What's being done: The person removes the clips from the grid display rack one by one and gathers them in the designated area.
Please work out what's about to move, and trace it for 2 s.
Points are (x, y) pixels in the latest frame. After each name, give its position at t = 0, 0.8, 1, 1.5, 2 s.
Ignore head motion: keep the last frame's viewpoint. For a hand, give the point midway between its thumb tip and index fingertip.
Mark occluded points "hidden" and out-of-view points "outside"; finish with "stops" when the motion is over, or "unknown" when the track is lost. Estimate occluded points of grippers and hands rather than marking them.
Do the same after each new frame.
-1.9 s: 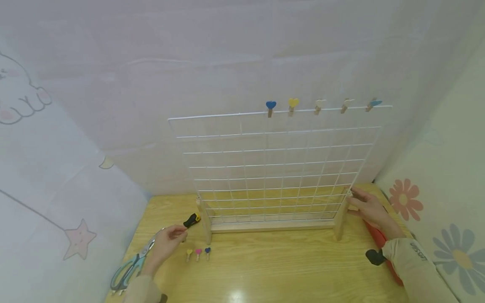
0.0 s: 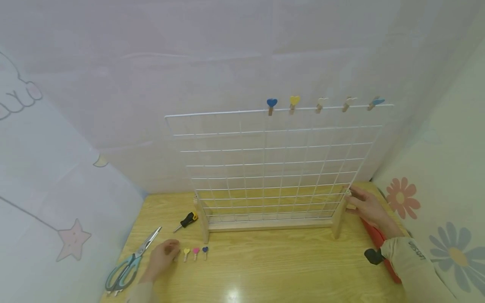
left hand: (171, 246) (178, 206) (189, 198) (217, 168) (244, 134)

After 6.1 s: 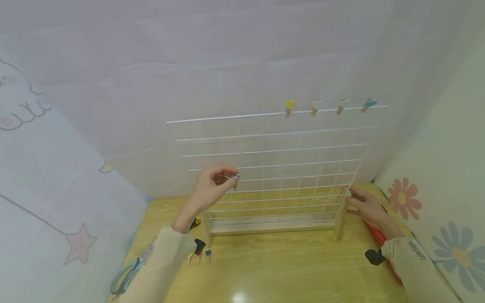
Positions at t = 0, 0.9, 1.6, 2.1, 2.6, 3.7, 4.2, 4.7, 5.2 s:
blue heart clip: (235, 180) (209, 226) (184, 248) (177, 253) (173, 255) stops
left hand: (232, 178) (202, 226) (177, 246) (170, 253) (166, 255) (163, 256) (165, 244) (194, 219) (211, 190)

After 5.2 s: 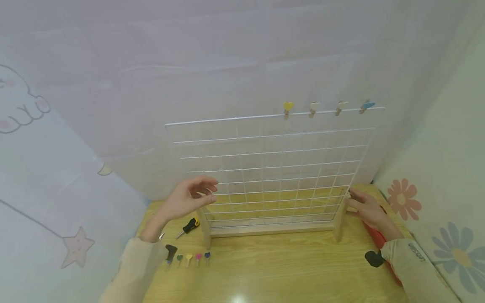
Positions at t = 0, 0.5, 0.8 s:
left hand: (210, 192) (238, 158) (254, 138)

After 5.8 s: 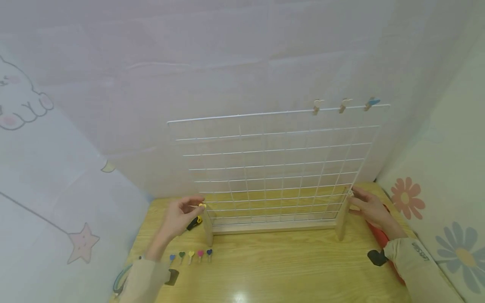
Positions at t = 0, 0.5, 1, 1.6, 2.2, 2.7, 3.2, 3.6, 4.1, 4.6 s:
yellow heart clip: (202, 208) (201, 246) (201, 265) stops
left hand: (199, 205) (197, 242) (195, 261) (196, 266) (198, 265) (195, 264) (199, 247) (222, 223) (249, 191) (278, 147)

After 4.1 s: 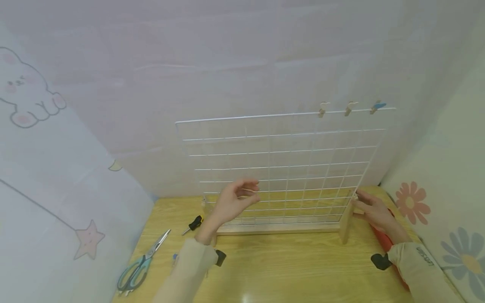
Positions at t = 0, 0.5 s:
left hand: (254, 191) (284, 148)

